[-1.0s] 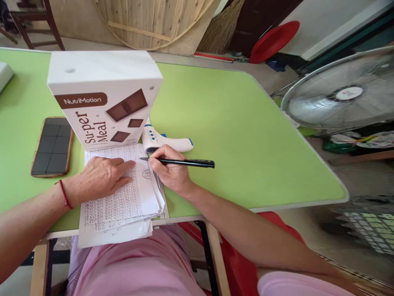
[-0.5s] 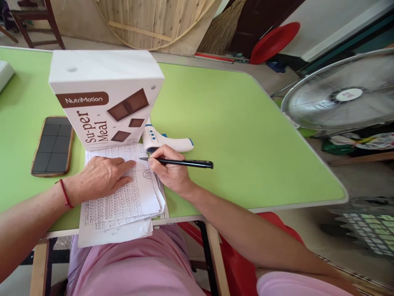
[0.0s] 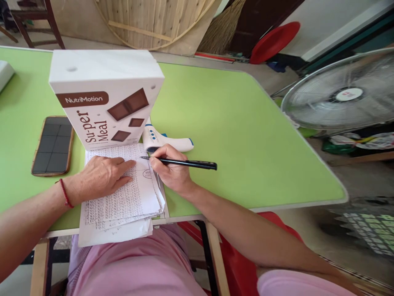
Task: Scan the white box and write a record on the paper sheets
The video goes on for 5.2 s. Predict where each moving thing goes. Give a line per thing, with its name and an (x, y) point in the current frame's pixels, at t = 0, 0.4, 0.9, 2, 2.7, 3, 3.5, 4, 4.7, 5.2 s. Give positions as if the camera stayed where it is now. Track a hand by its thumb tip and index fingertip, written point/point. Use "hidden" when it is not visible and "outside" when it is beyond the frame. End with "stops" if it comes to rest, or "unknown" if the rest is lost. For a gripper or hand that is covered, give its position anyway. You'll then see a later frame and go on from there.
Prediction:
white NutriMotion Super Meal box: (109, 107) (109, 107) hidden (129, 125) (135, 141) (134, 140) (134, 141) (134, 140) (133, 140) (133, 135)
black pen: (180, 162) (190, 175) (120, 184) (118, 190) stops
white and blue handheld scanner (thermometer gun): (167, 142) (167, 142) (167, 142) (212, 136) (147, 199) (147, 199) (147, 200) (145, 201) (144, 202) (147, 201)
left hand: (129, 177)/(131, 166) (127, 164)/(126, 163) unknown
right hand: (151, 159)/(155, 164) (158, 160)/(156, 157) (138, 180)/(136, 177) (192, 147)/(189, 140) (131, 215)/(133, 208) (129, 212)/(129, 213) (128, 212)/(130, 217) (127, 213)/(128, 214) (125, 214)/(127, 209) (128, 217)/(127, 197)

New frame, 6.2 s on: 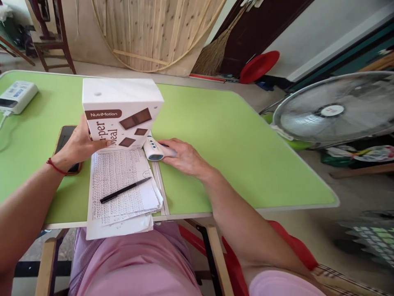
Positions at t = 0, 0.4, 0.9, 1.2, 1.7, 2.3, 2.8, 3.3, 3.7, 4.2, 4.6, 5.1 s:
black pen: (126, 189) (126, 189) (124, 182) (197, 146) (178, 165) (178, 168) (177, 169) (178, 168) stops
white and blue handheld scanner (thermometer gun): (158, 150) (159, 150) (167, 147) stops
left hand: (115, 143)/(110, 122) (116, 143)/(113, 126) (121, 150)/(123, 150) (123, 156)/(127, 153) (133, 172)/(136, 167) stops
right hand: (160, 157)/(155, 144) (162, 156)/(156, 143) (143, 175)/(143, 176) (159, 162)/(160, 161) (150, 164)/(154, 168) (148, 164)/(151, 171) (148, 166)/(152, 171) (149, 165)/(152, 171) (149, 165)/(152, 171) (151, 164)/(154, 170) (150, 164)/(154, 171) (153, 164)/(156, 169)

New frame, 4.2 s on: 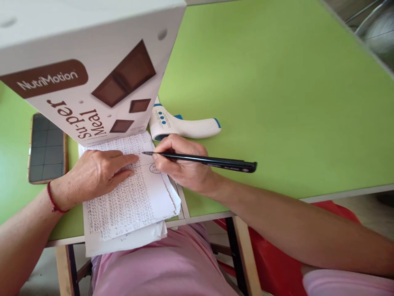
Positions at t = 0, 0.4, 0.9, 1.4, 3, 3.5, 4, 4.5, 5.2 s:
white NutriMotion Super Meal box: (92, 85) (92, 85) (92, 85) (92, 85) (92, 85) (104, 87) (102, 86) (121, 106) (133, 119)
black pen: (200, 160) (201, 162) (203, 159) (206, 159) (197, 201) (128, 206) (123, 212) stops
white and blue handheld scanner (thermometer gun): (181, 127) (181, 127) (181, 127) (181, 127) (181, 127) (181, 127) (181, 131) (172, 154) (155, 201)
left hand: (132, 169)/(137, 158) (132, 170)/(137, 159) (132, 170)/(136, 159) (132, 169)/(136, 158) (68, 109)/(23, 61) (100, 130)/(86, 105) (101, 141)/(96, 119) (108, 153)/(105, 127) (120, 167)/(121, 139)
right hand: (156, 155)/(161, 164) (155, 156)/(161, 164) (160, 154)/(164, 161) (160, 154)/(166, 162) (164, 161)/(152, 160) (148, 185)/(141, 179) (175, 140)/(168, 132) unknown

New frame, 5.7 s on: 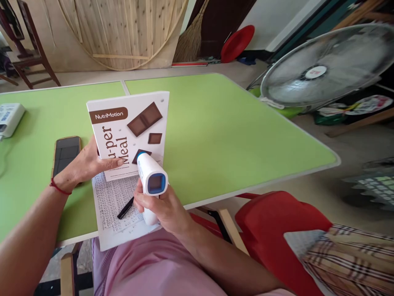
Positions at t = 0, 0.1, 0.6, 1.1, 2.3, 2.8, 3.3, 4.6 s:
white NutriMotion Super Meal box: (130, 136) (131, 136) (131, 136) (131, 137) (117, 112) (114, 120) stops
black pen: (131, 203) (131, 203) (131, 203) (131, 203) (131, 203) (131, 203) (131, 203) (172, 159)
white and blue handheld scanner (thermometer gun): (151, 183) (151, 183) (151, 182) (152, 183) (159, 164) (157, 143) (158, 142) (164, 144)
left hand: (126, 164)/(125, 152) (126, 164)/(125, 151) (127, 164)/(127, 150) (126, 164)/(124, 149) (117, 149)/(109, 131) (110, 147)/(95, 125) unknown
right hand: (135, 196)/(140, 199) (135, 195)/(139, 198) (135, 196)/(139, 199) (134, 196)/(140, 201) (146, 183)/(150, 176) (162, 153)/(155, 139) (163, 151)/(157, 137) (152, 166)/(155, 166)

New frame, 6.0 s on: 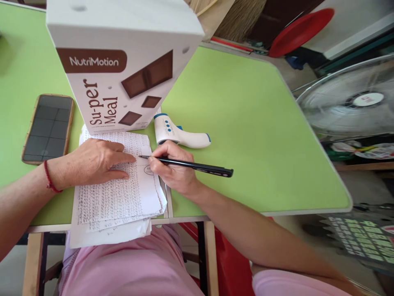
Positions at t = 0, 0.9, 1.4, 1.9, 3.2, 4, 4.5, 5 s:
black pen: (187, 164) (189, 165) (188, 166) (193, 164) (189, 163) (196, 164) (179, 178) (123, 187)
left hand: (126, 173)/(133, 161) (125, 173)/(133, 161) (126, 172)/(133, 160) (125, 173)/(133, 161) (125, 173)/(133, 160) (125, 172)/(133, 160) (97, 118)/(105, 126) (115, 120)/(95, 84)
right hand: (151, 158)/(155, 164) (152, 158)/(158, 164) (152, 158)/(158, 165) (155, 156)/(160, 162) (153, 157)/(158, 163) (156, 154)/(161, 158) (163, 161)/(155, 153) (139, 189)/(140, 177)

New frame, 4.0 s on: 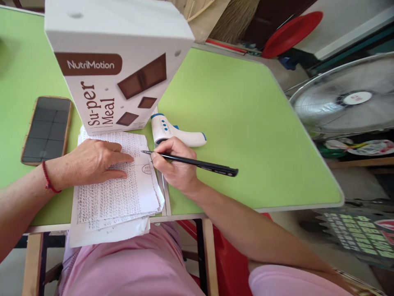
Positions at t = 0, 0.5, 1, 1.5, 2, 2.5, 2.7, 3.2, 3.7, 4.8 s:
white NutriMotion Super Meal box: (118, 82) (118, 82) (116, 81) (130, 95) (128, 103) (128, 111) stops
black pen: (191, 162) (175, 177) (122, 188) (126, 189) (111, 196) stops
white and blue handheld scanner (thermometer gun): (174, 134) (174, 134) (174, 134) (174, 134) (171, 134) (255, 135) (162, 184) (141, 175) (138, 175) (137, 175)
left hand: (124, 172)/(131, 160) (95, 119)/(103, 127) (113, 121)/(93, 86) (112, 132)/(102, 107) (114, 140)/(115, 103) (112, 149)/(117, 116) (112, 149)/(117, 120) (110, 146)/(111, 119) (110, 146)/(111, 118) (110, 145)/(113, 117)
right hand: (154, 154)/(158, 157) (160, 160)/(152, 152) (137, 188)/(138, 177) (138, 187)/(138, 176) (170, 142)/(168, 123) (190, 162)/(203, 140) (135, 199)/(140, 183) (118, 185)/(122, 177) (116, 182)/(121, 182) (114, 181)/(117, 180)

